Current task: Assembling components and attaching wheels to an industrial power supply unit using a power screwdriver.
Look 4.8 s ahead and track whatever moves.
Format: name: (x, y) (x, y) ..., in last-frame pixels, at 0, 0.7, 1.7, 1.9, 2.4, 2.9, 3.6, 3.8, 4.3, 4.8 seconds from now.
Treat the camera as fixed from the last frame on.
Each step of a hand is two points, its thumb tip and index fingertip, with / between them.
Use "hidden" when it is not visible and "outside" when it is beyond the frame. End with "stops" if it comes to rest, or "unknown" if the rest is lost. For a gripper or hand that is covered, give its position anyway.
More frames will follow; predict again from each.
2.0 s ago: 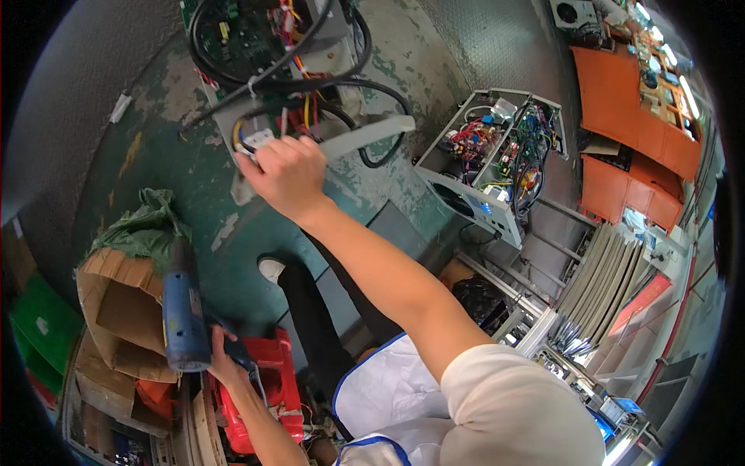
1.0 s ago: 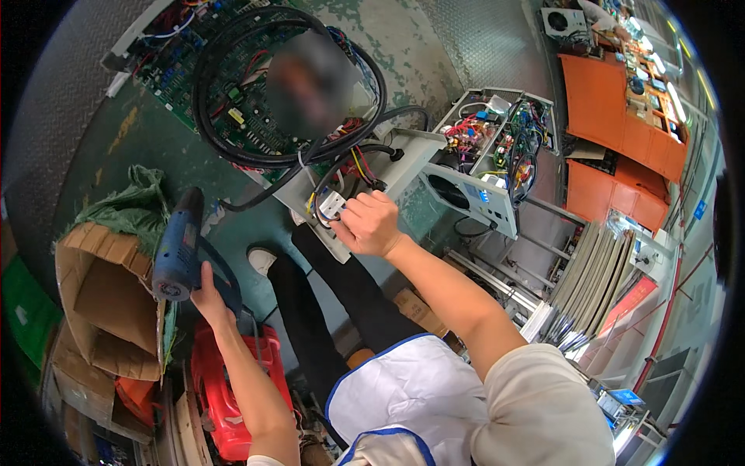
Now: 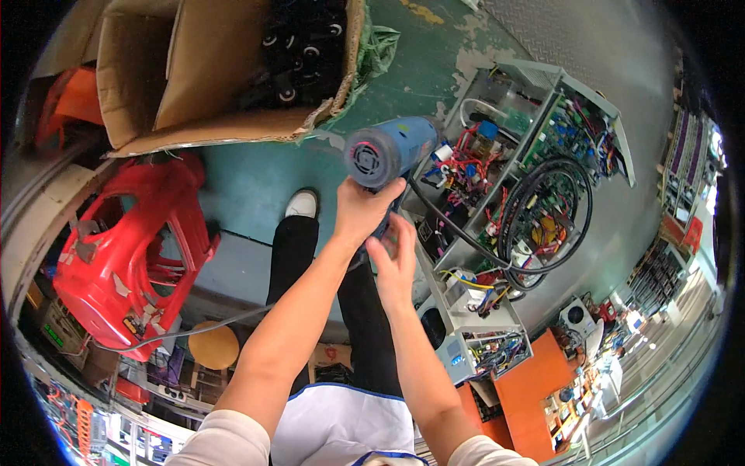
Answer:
open power supply unit with coiled black cable: (512, 186) (512, 186) (528, 221) (519, 205) (504, 164) (509, 161) (521, 205) stops
blue heat gun: (393, 151) (363, 191) (203, 277) (216, 306) (228, 294) (245, 305) (238, 412) (194, 454) (104, 465) hidden
left hand: (399, 181)/(392, 174) (372, 222)/(363, 215) (222, 304)/(220, 312) (236, 341)/(228, 336) (240, 337)/(237, 338) (261, 349)/(252, 336) (259, 415)/(233, 404) (220, 448)/(204, 431) (115, 453)/(107, 436) (106, 416)/(100, 409)
right hand: (369, 241)/(390, 215) (343, 260)/(362, 228) (421, 323)/(445, 306) (416, 317)/(436, 299) (421, 272)/(421, 263) (418, 266)/(422, 256) (392, 350)/(409, 337) (257, 439)/(237, 422) (138, 462)/(118, 463) unknown

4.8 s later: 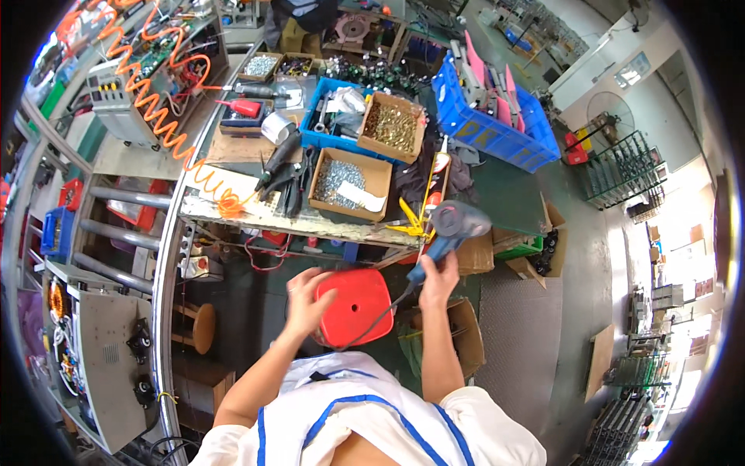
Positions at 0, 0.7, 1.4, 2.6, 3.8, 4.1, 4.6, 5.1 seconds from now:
blue heat gun: (452, 228) (458, 191) (462, 167) hidden hidden hidden hidden hidden
grey power screwdriver: (281, 156) (281, 156) (281, 156) (301, 155) (184, 236) (181, 254) (160, 255) (159, 264)
left hand: (334, 293)/(329, 275) (214, 454)/(206, 455) (150, 426)/(141, 420) (141, 371)/(138, 367) (71, 227)/(68, 236) (74, 229)/(73, 240) (73, 241)/(77, 252) (77, 243)/(83, 249)
right hand: (423, 257)/(442, 243) (460, 187)/(476, 189) (448, 230)/(461, 223) (279, 157)/(305, 155) (197, 233)/(195, 255) (198, 251)/(194, 275) (187, 246)/(169, 263) (179, 262)/(173, 277)

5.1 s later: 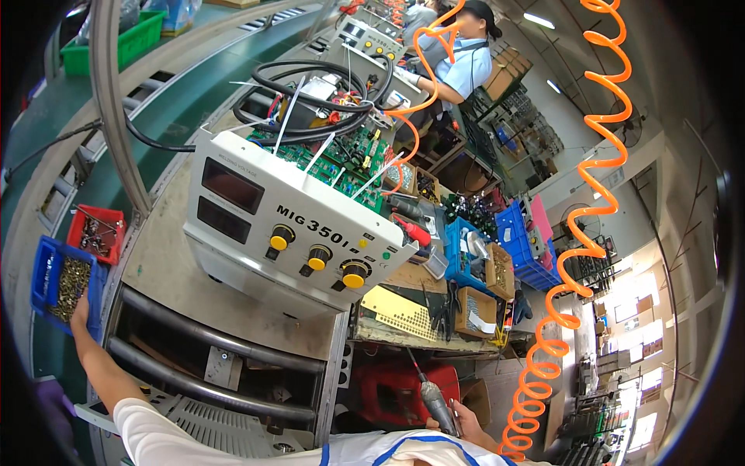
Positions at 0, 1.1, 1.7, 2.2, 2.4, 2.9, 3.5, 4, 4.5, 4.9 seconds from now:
grey power screwdriver: (436, 404) (431, 398) (443, 442) outside outside outside outside outside (413, 460) (417, 460)
handful of brass screws: hidden (88, 280) outside outside outside outside outside outside hidden hidden
black caster wheel: outside outside outside outside outside outside outside outside outside (287, 452)
left hand: (85, 286)/(90, 294) (66, 286)/(66, 283) outside outside outside outside outside outside outside (302, 453)/(284, 460)
right hand: (456, 397)/(433, 409) (445, 403)/(435, 409) (462, 442)/(438, 440) outside outside outside outside outside (429, 462)/(407, 451) (432, 465)/(412, 450)

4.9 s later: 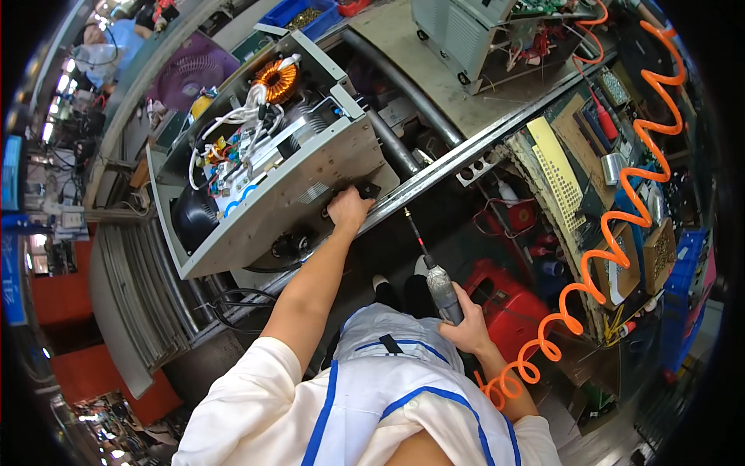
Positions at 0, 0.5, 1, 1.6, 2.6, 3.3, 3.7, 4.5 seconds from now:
grey power screwdriver: (443, 294) (432, 257) (431, 213) (410, 226) (407, 221) (408, 222) (407, 223) (413, 249)
black caster wheel: (364, 191) (342, 182) (342, 174) (334, 167) (339, 165) (341, 167) (341, 166) (353, 161)
left hand: (374, 200)/(354, 196) (331, 172)/(337, 196) (323, 162)/(338, 177) (315, 156)/(334, 170) (324, 150)/(326, 166) (328, 150)/(329, 163) (326, 149)/(328, 165) (326, 181)/(328, 172)
right hand: (445, 322)/(452, 282) (440, 290)/(440, 246) (444, 243)/(433, 200) (419, 257)/(413, 216) (408, 255)/(413, 214) (404, 254)/(409, 214) (404, 254)/(411, 212) (420, 287)/(419, 236)

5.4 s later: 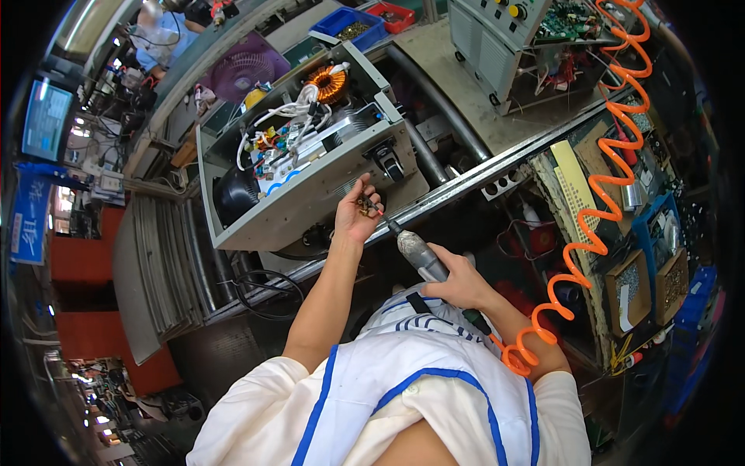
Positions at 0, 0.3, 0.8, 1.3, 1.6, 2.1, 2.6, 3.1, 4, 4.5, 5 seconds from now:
grey power screwdriver: (421, 256) (424, 254) (425, 256) (439, 228) (439, 220) (437, 216) (433, 217) (434, 218) (427, 246) (417, 232) (416, 229)
right hand: (427, 290)/(429, 246) (428, 287)/(431, 244) (432, 289)/(436, 245) (437, 261)/(441, 221) (438, 251)/(443, 209) (437, 248)/(444, 207) (424, 247)/(434, 210) (427, 253)/(439, 210) (427, 280)/(430, 237) (413, 262)/(421, 220) (413, 263)/(420, 221)

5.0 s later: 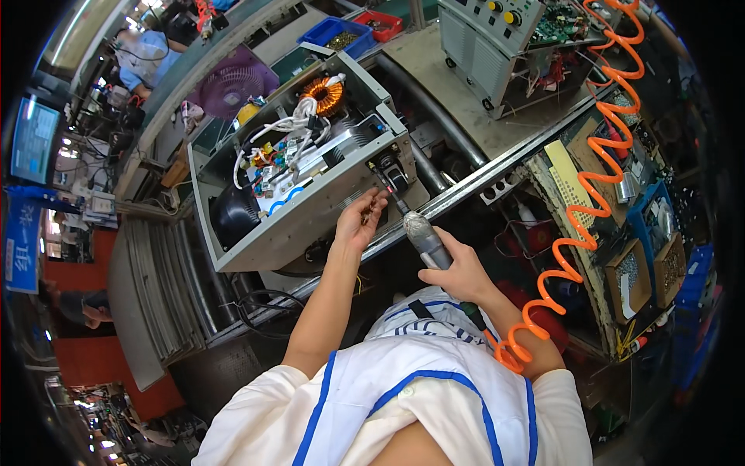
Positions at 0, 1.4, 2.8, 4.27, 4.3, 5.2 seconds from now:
grey power screwdriver: (426, 240) (431, 262) (417, 244) (417, 241) (416, 241) (446, 230)
handful of brass screws: (367, 214) (365, 214) (367, 198) (371, 205) (371, 206) (398, 202)
left hand: (368, 194)/(374, 189) (370, 183)/(378, 192) (365, 175)/(373, 181) (374, 172)/(382, 178) (374, 173)/(383, 179) (404, 171)/(414, 173)
right hand: (426, 273)/(429, 232) (434, 295)/(439, 250) (413, 273)/(422, 236) (411, 272)/(418, 233) (411, 271)/(417, 234) (440, 257)/(437, 229)

